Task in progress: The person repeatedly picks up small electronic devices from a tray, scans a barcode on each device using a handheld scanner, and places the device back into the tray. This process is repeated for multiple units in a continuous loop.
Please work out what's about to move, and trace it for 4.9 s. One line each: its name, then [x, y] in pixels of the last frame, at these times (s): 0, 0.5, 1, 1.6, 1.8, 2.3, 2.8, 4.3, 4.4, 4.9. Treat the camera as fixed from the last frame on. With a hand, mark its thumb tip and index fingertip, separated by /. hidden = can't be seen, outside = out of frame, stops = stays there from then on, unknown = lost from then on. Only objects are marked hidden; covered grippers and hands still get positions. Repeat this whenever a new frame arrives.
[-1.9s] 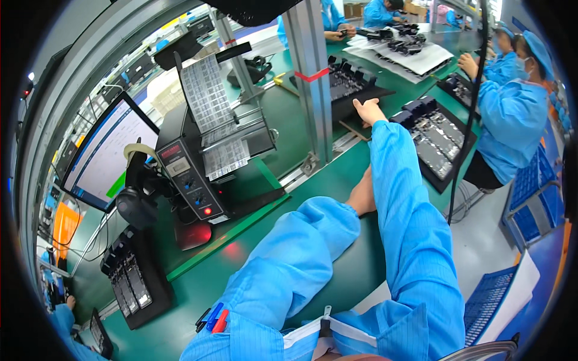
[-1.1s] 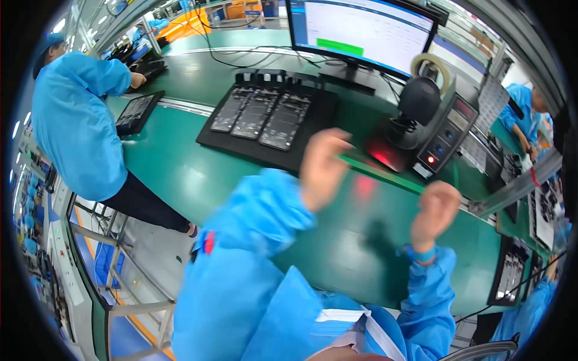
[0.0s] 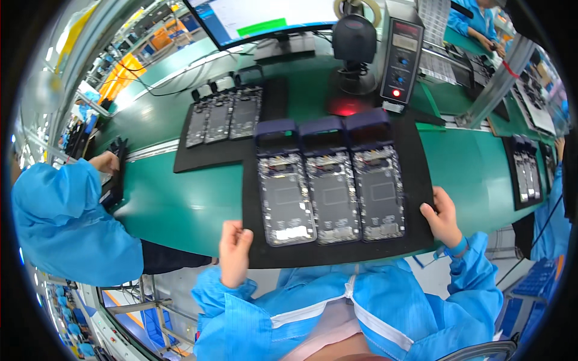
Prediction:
black foam tray: [337, 194] [373, 191] stops
open dark purple electronic device: [284, 185] [338, 192] [338, 192] [338, 192] [338, 192] [338, 192] [341, 186] [317, 153] [317, 151] [332, 156]
open dark purple electronic device: [331, 183] [390, 185] stops
open dark purple electronic device: [377, 179] [423, 167] stops
small white barcode label: hidden hidden hidden hidden hidden hidden [448, 81] [358, 149] [357, 150] [361, 154]
left hand: [251, 231]/[249, 227] [318, 169]/[315, 144] [352, 150]/[346, 130] [346, 168]/[343, 131] [315, 210]/[301, 176] [317, 198]/[308, 168] [332, 196]/[337, 183] [322, 172]/[322, 152] [322, 172]/[325, 153] [339, 176]/[328, 150]
right hand: [421, 206]/[422, 190] [438, 175]/[442, 160] [387, 150]/[382, 128] [403, 161]/[400, 125] [434, 183]/[441, 161] [442, 180]/[446, 160] [449, 78]/[445, 84] [355, 170]/[353, 141] [351, 171]/[354, 142] [347, 175]/[364, 140]

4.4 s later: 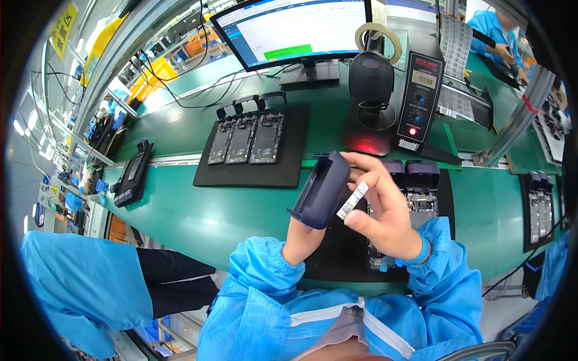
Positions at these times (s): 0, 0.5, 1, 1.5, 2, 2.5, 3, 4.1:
open dark purple electronic device: [321, 192] [335, 198] [322, 191] [342, 221] [333, 223] stops
open dark purple electronic device: [384, 236] [384, 236] [384, 236] [384, 236] [396, 221] [335, 191] [317, 127] [371, 178]
small white barcode label: [352, 200] [357, 204] [292, 148] [331, 166] stops
small white barcode label: hidden hidden hidden hidden [451, 114] [375, 113] [463, 143] [370, 169]
left hand: [328, 208]/[332, 191] [343, 213]/[336, 187] [317, 212]/[297, 182] [329, 229]/[317, 193] [379, 229]/[359, 196] [343, 208]/[353, 190] [326, 125]/[333, 120] [368, 205]/[369, 188]
right hand: [344, 220]/[352, 191] [342, 222]/[362, 190] [433, 114]/[438, 119] [462, 116]/[457, 121] [459, 113]/[454, 116] [388, 126]/[380, 129] [477, 116]/[469, 137] [397, 145]/[406, 137]

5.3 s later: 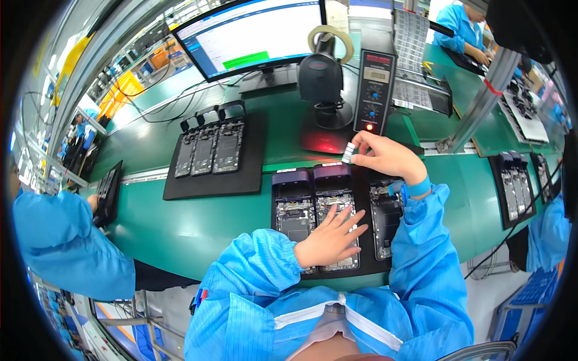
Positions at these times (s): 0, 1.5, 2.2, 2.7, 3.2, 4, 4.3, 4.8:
open dark purple electronic device: [386, 215] [269, 131] [312, 188] [339, 192] [343, 200] [405, 213] [400, 221] [398, 222]
small white barcode label: [349, 153] [388, 120] [366, 212] [359, 208] [351, 216] [401, 151] [392, 166] [388, 169]
left hand: [356, 250]/[366, 226] [276, 132]/[287, 125] [336, 198]/[333, 160] [353, 210]/[350, 175] [354, 213]/[351, 171] [286, 236]/[271, 207] [295, 255]/[279, 226] [294, 256]/[280, 228]
right hand: [354, 159]/[358, 148] [391, 102]/[388, 116] [347, 245]/[374, 192] [355, 225]/[369, 191] [334, 231]/[358, 198] [413, 222]/[418, 205] [413, 217]/[412, 207] [409, 217]/[409, 206]

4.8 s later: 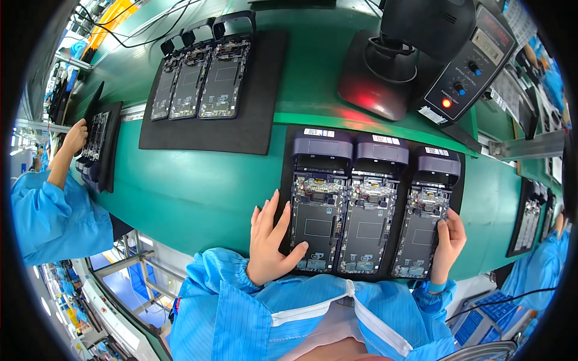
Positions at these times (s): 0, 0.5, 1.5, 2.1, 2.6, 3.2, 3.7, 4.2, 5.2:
black foam tray: [370, 209] [370, 209] [370, 209] [370, 209] [370, 209] [370, 209] [370, 209] [370, 209] [426, 213]
open dark purple electronic device: [317, 204] [317, 204] [317, 204] [317, 204] [317, 204] [317, 204] [317, 204] [317, 204] [399, 205]
open dark purple electronic device: [371, 208] [371, 208] [371, 208] [371, 208] [371, 208] [371, 208] [371, 208] [371, 208] [430, 211]
open dark purple electronic device: [424, 215] [414, 217] [417, 214] [421, 212] [415, 213] [416, 220] [411, 219] [414, 210] [458, 228]
small white barcode label: [436, 152] [427, 154] [428, 150] [429, 147] [422, 145] [429, 156] [422, 155] [429, 144] hidden
left hand: [303, 244]/[289, 206] [298, 245]/[288, 206] [314, 258]/[312, 223] [312, 253]/[313, 222] [351, 256]/[366, 229] [321, 240]/[326, 218] [320, 241]/[329, 215] [310, 242]/[312, 207] [358, 232]/[375, 204]
right hand: [442, 222]/[445, 208] [432, 222]/[434, 212] [424, 234]/[436, 202] [432, 226]/[442, 199] [425, 227]/[437, 201] [426, 230]/[433, 226] [420, 223]/[432, 225] [429, 217]/[456, 189] [469, 224]/[477, 221]

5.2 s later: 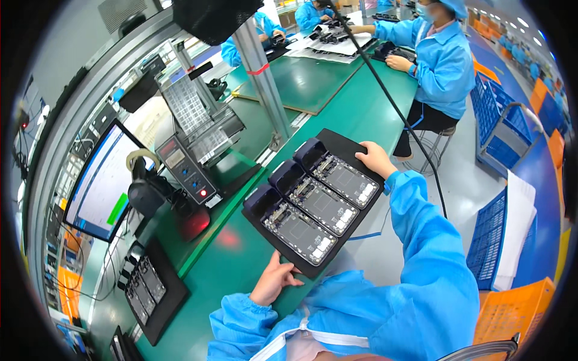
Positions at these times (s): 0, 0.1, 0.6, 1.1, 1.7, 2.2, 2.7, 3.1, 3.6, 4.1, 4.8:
black foam tray: [316, 202] [315, 203] [318, 199] [365, 162] [343, 102] [296, 79] [257, 90] stops
black foam tray: [154, 291] [154, 291] [154, 291] [154, 291] [154, 291] [154, 291] [154, 291] [156, 295] [228, 307] [230, 296] [230, 296]
open dark purple electronic device: [291, 226] [291, 226] [293, 224] [323, 168] [307, 92] hidden hidden hidden hidden hidden hidden
open dark purple electronic device: [314, 199] [314, 199] [316, 195] [355, 162] [332, 93] hidden hidden hidden hidden hidden hidden
open dark purple electronic device: [338, 173] [337, 173] [336, 169] [384, 150] [357, 95] hidden hidden hidden hidden hidden hidden
open dark purple electronic device: hidden hidden hidden hidden hidden hidden hidden [135, 300] [196, 316] [202, 302] [209, 300]
open dark purple electronic device: hidden hidden hidden hidden hidden hidden hidden [139, 290] [211, 300] [216, 282] [216, 282]
left hand: [291, 266]/[284, 244] [291, 268]/[283, 248] [295, 271]/[278, 247] [327, 220]/[302, 188] [310, 128]/[295, 121] [342, 138]/[336, 125] [290, 265]/[283, 243] [149, 334]/[145, 336] outside/[216, 360] [188, 333]/[171, 318] [213, 312]/[204, 297]
right hand: [356, 155]/[360, 145] [356, 154]/[360, 145] [356, 152]/[357, 143] [419, 143]/[418, 136] [389, 101]/[394, 99] [296, 93]/[303, 91] [254, 210]/[249, 211] [182, 283]/[187, 284] [306, 287]/[318, 274] [274, 244]/[280, 229] [234, 157]/[237, 163]

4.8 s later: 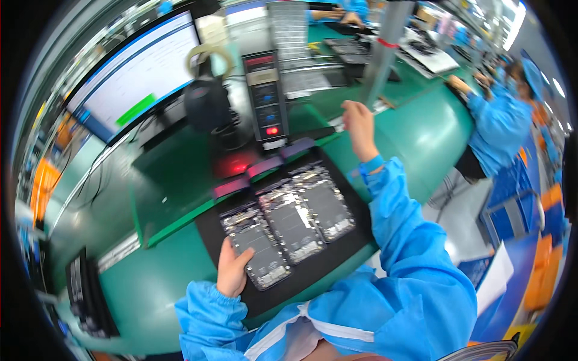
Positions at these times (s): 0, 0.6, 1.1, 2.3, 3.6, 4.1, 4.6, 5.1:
open dark purple electronic device: [253, 236] [217, 239] [170, 164] [230, 198] [238, 255] [237, 248] stops
open dark purple electronic device: [287, 213] [287, 213] [287, 213] [287, 213] [287, 213] [285, 212] [231, 227] [171, 174]
small white barcode label: hidden [278, 120] [285, 116] [243, 183] [208, 209] [209, 209] hidden hidden
small white barcode label: hidden hidden hidden hidden hidden [311, 90] [225, 142] [289, 120]
left hand: [253, 251]/[244, 232] [226, 251]/[235, 225] [172, 163]/[178, 152] [245, 214]/[234, 199] [245, 259]/[205, 236] [289, 222]/[275, 205] [245, 242]/[246, 217] [181, 170]/[184, 162]
right hand: [347, 102]/[341, 107] [281, 104]/[278, 118] [284, 95]/[288, 114] [234, 195]/[235, 178] [321, 87]/[315, 100] [320, 85]/[317, 95] [237, 146]/[230, 147] [286, 98]/[288, 113]

